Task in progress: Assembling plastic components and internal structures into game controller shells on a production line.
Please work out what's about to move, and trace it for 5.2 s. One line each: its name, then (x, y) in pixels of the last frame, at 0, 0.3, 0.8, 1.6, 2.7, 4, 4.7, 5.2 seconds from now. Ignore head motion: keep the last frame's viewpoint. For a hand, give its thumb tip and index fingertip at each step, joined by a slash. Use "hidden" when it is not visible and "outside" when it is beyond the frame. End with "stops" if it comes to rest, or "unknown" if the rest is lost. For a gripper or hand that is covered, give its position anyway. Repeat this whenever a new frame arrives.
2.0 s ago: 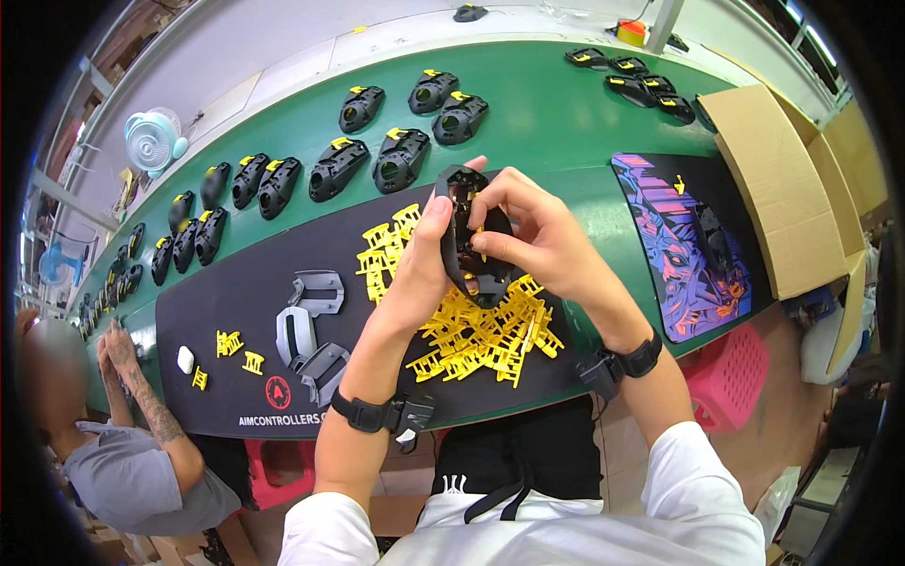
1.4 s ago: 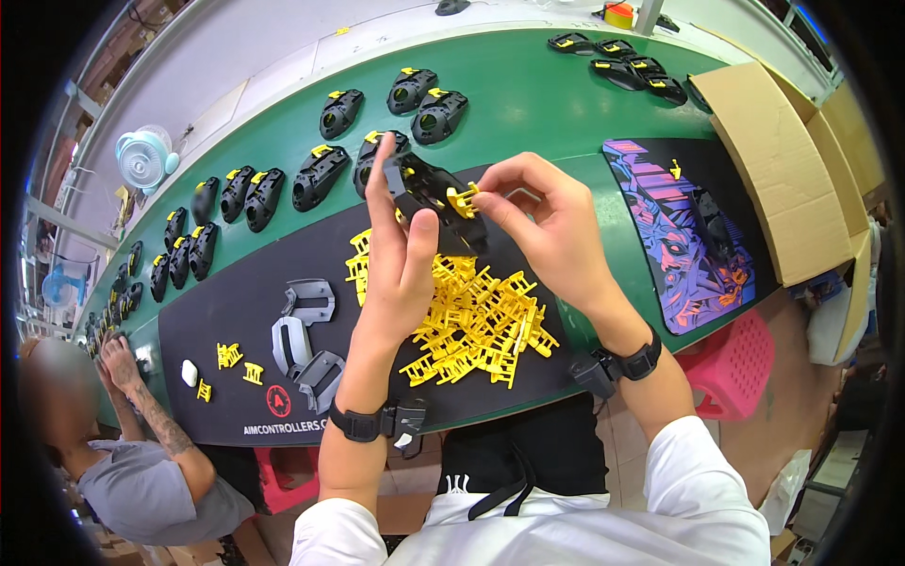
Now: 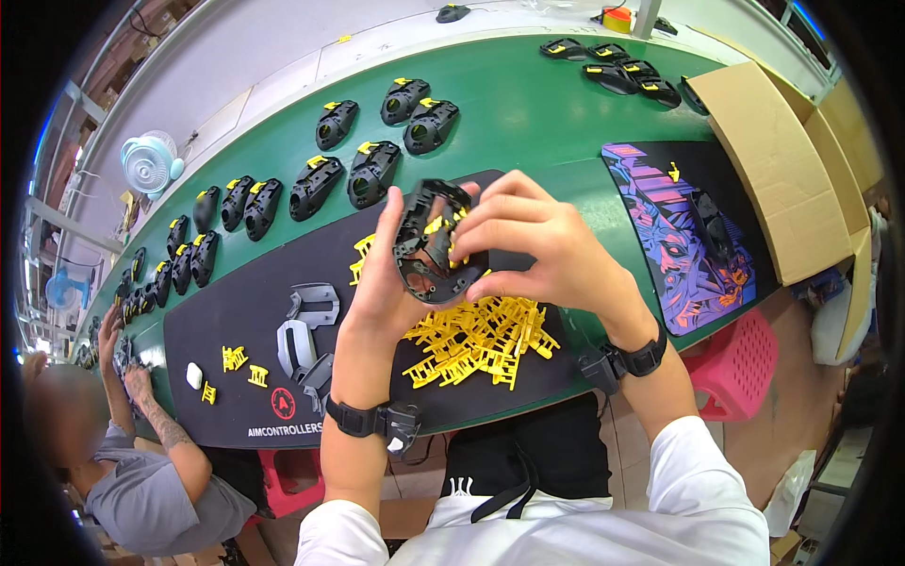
black plastic shell: (436, 243) (435, 244) (480, 89) hidden (460, 115) stops
black plastic shell: (611, 78) (611, 78) (611, 78) (607, 74) (448, 187) (470, 208) (451, 237) (439, 236)
yellow plastic clip: hidden hidden hidden (560, 154) (560, 140) (473, 196) (453, 230) (457, 236)
left hand: (387, 186)/(466, 185) (388, 204)/(449, 203) (498, 85)/(475, 50) (574, 89)/(577, 59) (412, 203)/(412, 161) (454, 219)/(439, 173) (398, 203)/(444, 172) (388, 189)/(449, 180)
right hand: (474, 302)/(468, 252) (460, 302)/(454, 256) (447, 230)/(440, 212) (563, 156)/(555, 148) (555, 144)/(555, 124) (492, 193)/(484, 179) (471, 233)/(467, 224) (463, 260)/(461, 229)

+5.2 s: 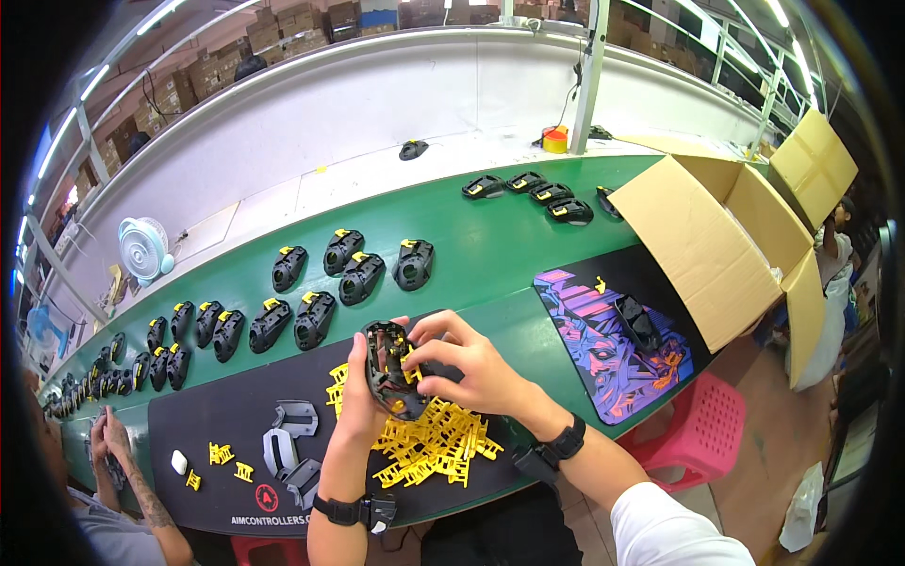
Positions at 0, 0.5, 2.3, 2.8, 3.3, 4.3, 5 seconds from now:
black plastic shell: (394, 369) (392, 384) (439, 259) stops
black plastic shell: (484, 187) (484, 187) (471, 162) (379, 293) (416, 354) (413, 366) (404, 379)
yellow plastic clip: hidden hidden (413, 332) (467, 292) (430, 345) (420, 354) (416, 374)
left hand: (355, 330)/(404, 321) (362, 345)/(412, 358) (459, 142)/(452, 159) (373, 317)/(363, 283) (422, 385)/(404, 330) (387, 351)/(388, 299) (375, 350)/(406, 315)
right hand: (415, 386)/(412, 363) (414, 421)/(410, 393) (422, 339)/(417, 319) (473, 288)/(469, 283) (450, 340)/(443, 330) (434, 343)/(427, 333) (421, 375)/(424, 357)

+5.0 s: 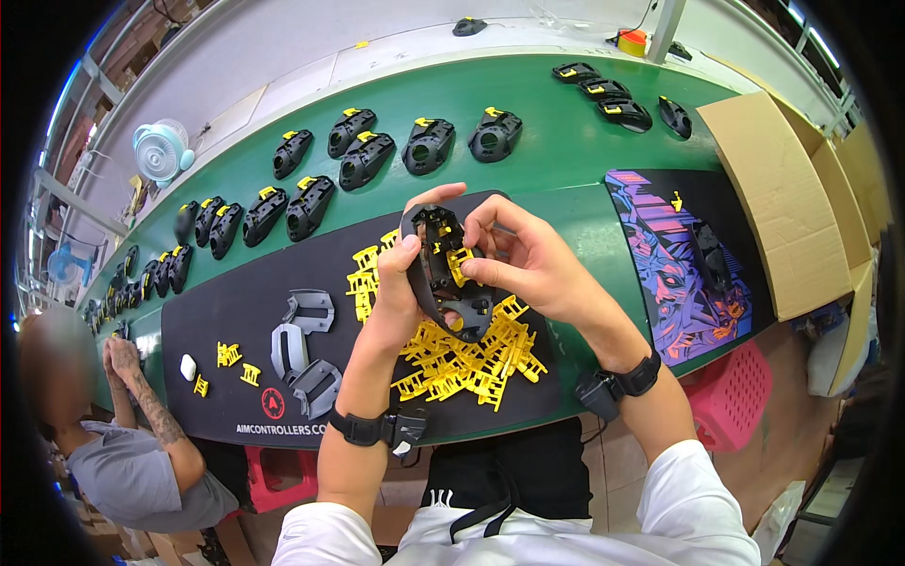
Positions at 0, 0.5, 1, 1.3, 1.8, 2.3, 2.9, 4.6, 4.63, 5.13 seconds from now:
black plastic shell: (445, 272) (444, 256) (431, 271) (450, 237) (429, 101) (410, 115) stops
black plastic shell: (625, 115) (625, 115) (625, 115) (625, 115) (625, 115) (625, 115) (574, 115) (466, 238) (466, 238) (454, 240)
yellow plastic clip: (460, 265) (462, 247) (447, 250) (444, 259) hidden hidden hidden hidden hidden hidden
yellow plastic clip: hidden hidden hidden hidden hidden (499, 219) (569, 170) (478, 228) (479, 228) (475, 234)
left hand: (410, 230)/(455, 190) (401, 209)/(455, 190) (401, 208)/(466, 221) (389, 185)/(446, 186) (447, 104)/(423, 80) (582, 129)/(591, 104) (554, 94)/(548, 95) (448, 217)/(442, 174) (436, 208)/(441, 175) (412, 193)/(466, 190)
right hand: (466, 267)/(472, 244) (471, 250)/(475, 226) (459, 327)/(455, 288) (467, 273)/(465, 238) (457, 264)/(452, 249) (521, 207)/(510, 207) (567, 164)/(560, 144) (498, 212)/(495, 196) (497, 212)/(493, 195) (482, 247)/(490, 223)

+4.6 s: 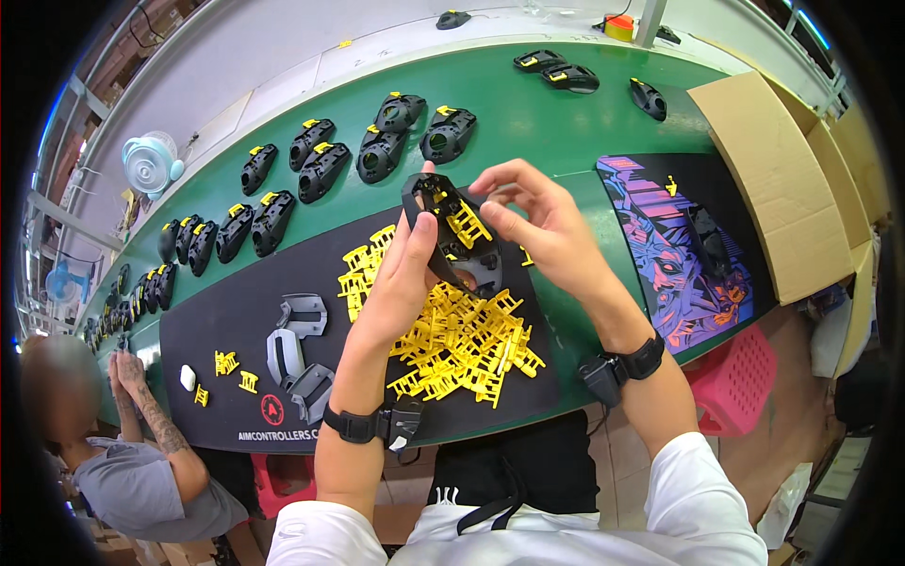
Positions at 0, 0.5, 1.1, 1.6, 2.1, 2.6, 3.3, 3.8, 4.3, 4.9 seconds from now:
black plastic shell: (452, 233) (442, 236) (429, 242) (488, 123) hidden hidden (462, 123) stops
black plastic shell: (570, 78) (570, 78) (570, 78) (570, 78) (564, 79) (555, 111) (475, 225) (479, 229) (468, 239) (468, 241)
yellow plastic clip: (467, 222) (462, 229) (432, 241) hidden hidden hidden hidden hidden hidden hidden
yellow plastic clip: (527, 256) (527, 256) (525, 251) (524, 246) (579, 163) (583, 135) (477, 210) (481, 212) (477, 221) (480, 231)
left hand: (420, 204)/(426, 170) (396, 191)/(452, 184) (387, 206)/(444, 205) (516, 125)/(488, 90) (550, 98)/(547, 66) (536, 97)/(536, 92) (451, 230)/(469, 206) (443, 217)/(478, 207) (397, 184)/(467, 185) (433, 194)/(468, 188)
right hand: (484, 205)/(479, 188) (470, 242)/(477, 217) (449, 303)/(449, 264) (528, 252)/(521, 237) (571, 160)/(560, 137) (583, 144)/(589, 125) (491, 209)/(488, 194) (495, 211)/(490, 195) (490, 209)/(487, 196) (478, 234)/(472, 199)

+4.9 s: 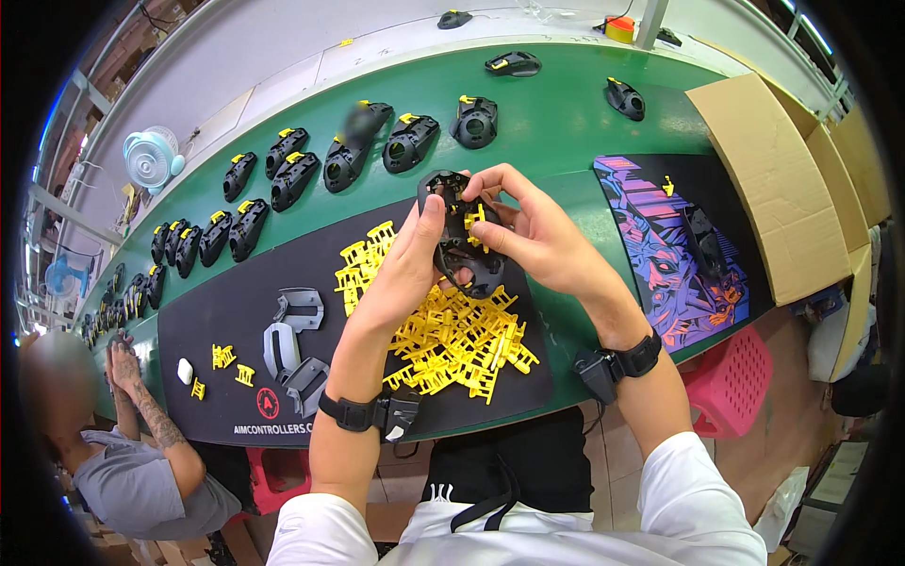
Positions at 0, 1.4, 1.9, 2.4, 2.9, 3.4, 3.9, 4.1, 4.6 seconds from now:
black plastic shell: (461, 235) (463, 220) (460, 231) (435, 247) (410, 127) (407, 93) (405, 93) (404, 93) (397, 93)
black plastic shell: (512, 64) (512, 64) (512, 64) (512, 64) (512, 64) (512, 64) (501, 63) (485, 49) (378, 43)
yellow plastic clip: (475, 226) (475, 208) (472, 227) (450, 242) (410, 138) hidden hidden hidden hidden
yellow plastic clip: hidden hidden hidden hidden hidden hidden hidden (480, 196) (484, 156)
left hand: (429, 190)/(464, 185) (471, 212)/(437, 166) (426, 185)/(460, 171) (398, 191)/(455, 237) (381, 92)/(419, 102) (426, 93)/(400, 75) (485, 79)/(483, 56) (478, 68)/(461, 41) (323, 52)/(382, 55)
right hand: (473, 229)/(467, 195) (493, 191)/(491, 178) (476, 224)/(472, 211) (456, 299)/(460, 262) (481, 212)/(476, 161) (458, 262)/(453, 246) (453, 279)/(454, 264) (469, 228)/(475, 219) (459, 262)/(460, 248)

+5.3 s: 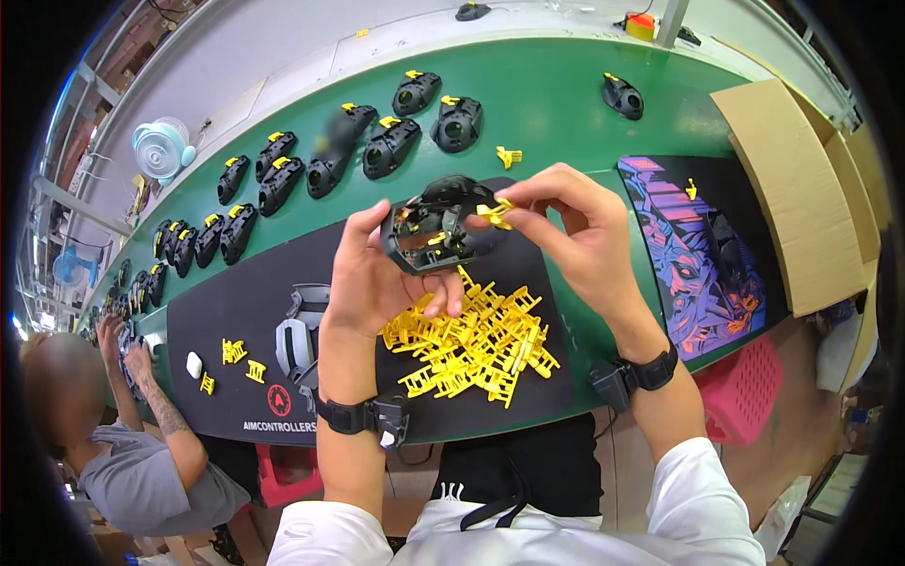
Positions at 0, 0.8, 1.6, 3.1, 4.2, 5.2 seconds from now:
black plastic shell: (441, 226) (489, 229) (478, 257) (405, 189) (472, 113) (472, 113)
black plastic shell: (622, 96) (622, 96) (622, 96) (622, 96) (590, 106) (482, 215)
yellow plastic clip: (509, 156) (509, 156) (509, 156) (509, 156) (594, 142) (496, 199)
yellow plastic clip: (495, 212) (487, 211) (484, 248) (418, 199) hidden hidden
left hand: (372, 191)/(457, 212) (461, 233)/(462, 176) (420, 203)/(475, 187) (377, 155)/(411, 133) (599, 123)/(573, 103) (480, 220)/(469, 183)
right hand: (512, 214)/(507, 198) (503, 217)/(503, 203) (488, 246)/(491, 225) (494, 237)/(482, 199) (609, 139)/(598, 135) (507, 198)/(514, 188)

